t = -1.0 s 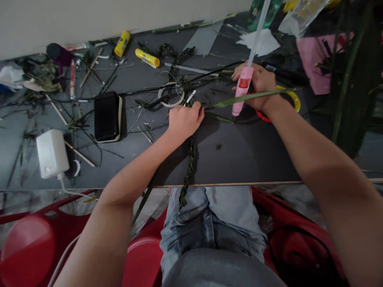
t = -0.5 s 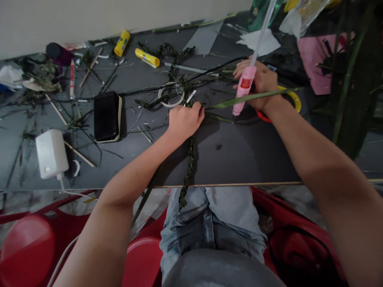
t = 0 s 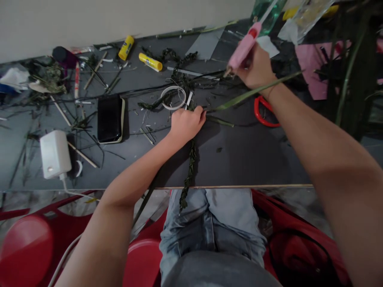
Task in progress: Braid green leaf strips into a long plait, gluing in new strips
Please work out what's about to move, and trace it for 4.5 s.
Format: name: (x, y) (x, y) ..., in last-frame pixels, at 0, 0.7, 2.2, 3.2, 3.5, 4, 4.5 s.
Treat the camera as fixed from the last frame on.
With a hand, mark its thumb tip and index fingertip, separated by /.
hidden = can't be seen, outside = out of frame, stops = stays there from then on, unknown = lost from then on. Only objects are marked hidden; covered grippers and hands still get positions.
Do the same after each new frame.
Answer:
pink hot glue gun: (224, 83) (197, 72) stops
left hand: (203, 113)/(197, 115) (201, 117)/(200, 115) (199, 124)/(211, 119) stops

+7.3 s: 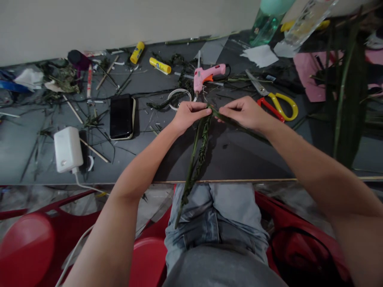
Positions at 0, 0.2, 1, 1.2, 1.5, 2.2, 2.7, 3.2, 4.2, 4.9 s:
green leaf plait with loose strips: (203, 150) (201, 154) (199, 155) (198, 154) (197, 155) (197, 154) stops
left hand: (214, 111)/(212, 110) (216, 117)/(215, 114) (217, 120)/(218, 116) (215, 117)/(217, 114) (211, 116)/(215, 111) (215, 113)/(215, 106) (212, 114)/(215, 107) (214, 113)/(215, 105) (217, 113)/(217, 105) (217, 108)/(218, 111)
right hand: (214, 111)/(215, 115) (222, 117)/(214, 113) (210, 113)/(213, 113) (213, 112)/(216, 105) (214, 102)/(217, 118) (212, 107)/(213, 111) stops

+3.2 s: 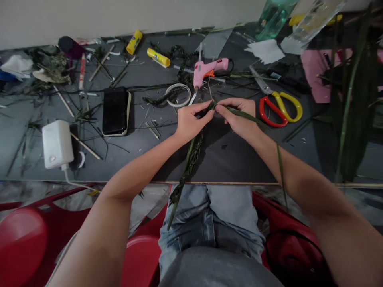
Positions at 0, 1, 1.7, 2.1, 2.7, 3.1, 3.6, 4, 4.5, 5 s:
green leaf plait with loose strips: (194, 155) (194, 154) (193, 153) (192, 152) (193, 152) (187, 151) (184, 146) (184, 147) (186, 150) (189, 153)
left hand: (214, 111)/(215, 103) (218, 111)/(217, 103) (218, 105)/(219, 109) (216, 105)/(217, 107) (216, 110)/(219, 110) (207, 104)/(209, 110) (204, 95)/(205, 102) (214, 101)/(210, 114) (210, 104)/(215, 107) (213, 107)/(217, 109)
right hand: (212, 106)/(213, 108) (214, 105)/(214, 107) (212, 105)/(213, 109) (215, 104)/(216, 108) (213, 106)/(214, 110) (253, 71)/(233, 105) (241, 91)/(239, 87) (287, 69)/(285, 65) (213, 84)/(217, 91) (220, 83)/(217, 83)

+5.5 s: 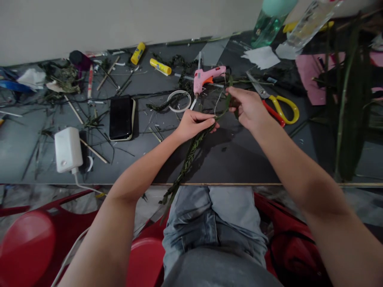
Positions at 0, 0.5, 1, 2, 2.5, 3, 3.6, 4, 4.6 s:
green leaf plait with loose strips: (190, 157) (188, 157) (188, 151) (191, 149) (192, 151) (188, 156) (175, 154) (170, 156) (176, 149)
left hand: (218, 120)/(220, 120) (220, 125)/(217, 128) (208, 107)/(210, 115) (206, 104)/(209, 100) (209, 106)/(209, 99) (220, 119)/(216, 111) (219, 125)/(203, 119) (216, 133)/(201, 124) (210, 108)/(193, 110)
right hand: (225, 88)/(225, 93) (227, 87)/(227, 95) (221, 97)/(221, 93) (221, 117)/(220, 112) (213, 116)/(221, 116) (213, 107)/(220, 109) (251, 84)/(251, 101) (246, 98)/(247, 108) (266, 96)/(280, 95)

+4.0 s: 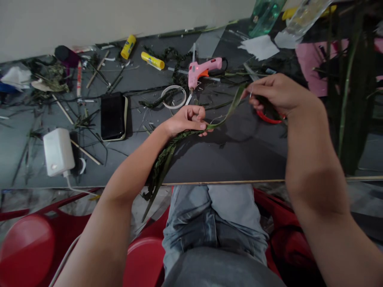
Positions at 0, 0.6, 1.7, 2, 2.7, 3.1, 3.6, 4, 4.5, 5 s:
green leaf plait with loose strips: (165, 155) (172, 148) (181, 156) (184, 159) (190, 159) (207, 160) (217, 163) stops
left hand: (212, 130)/(196, 121) (206, 103)/(188, 106) (212, 117)/(213, 109) (212, 118)/(216, 112) (213, 112)/(215, 111) (209, 118)/(206, 126) (208, 120)/(204, 127) (208, 120)/(207, 125) (220, 105)/(216, 118) (218, 104)/(216, 116)
right hand: (244, 92)/(245, 101) (265, 87)/(280, 86) (223, 87)/(224, 83) (216, 90)/(218, 100) (208, 103)/(211, 103) (205, 109)/(206, 101) (203, 106)/(203, 97) (205, 101)/(204, 97) (206, 93)/(200, 97) (207, 95)/(204, 92)

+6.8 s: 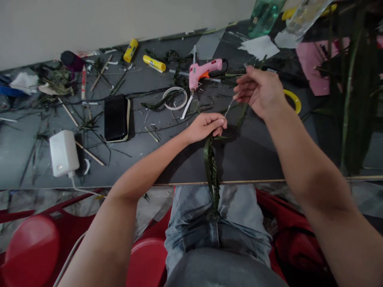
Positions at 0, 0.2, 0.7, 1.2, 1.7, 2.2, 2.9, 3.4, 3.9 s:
green leaf plait with loose strips: (214, 168) (215, 164) (214, 159) (212, 153) (194, 156) (192, 154) (192, 154) (185, 148) (187, 152)
left hand: (230, 120)/(225, 130) (213, 100)/(213, 111) (204, 93)/(209, 97) (210, 109)/(211, 105) (207, 121)/(211, 115) (209, 110)/(210, 104) (210, 108)/(209, 108) (190, 91)/(198, 99) (200, 100)/(206, 106)
right hand: (243, 65)/(232, 84) (231, 80)/(225, 84) (204, 114)/(207, 113) (215, 97)/(212, 94) (210, 117)/(209, 115) (208, 107)/(213, 110) (207, 109)/(208, 111) (252, 80)/(246, 66) unknown

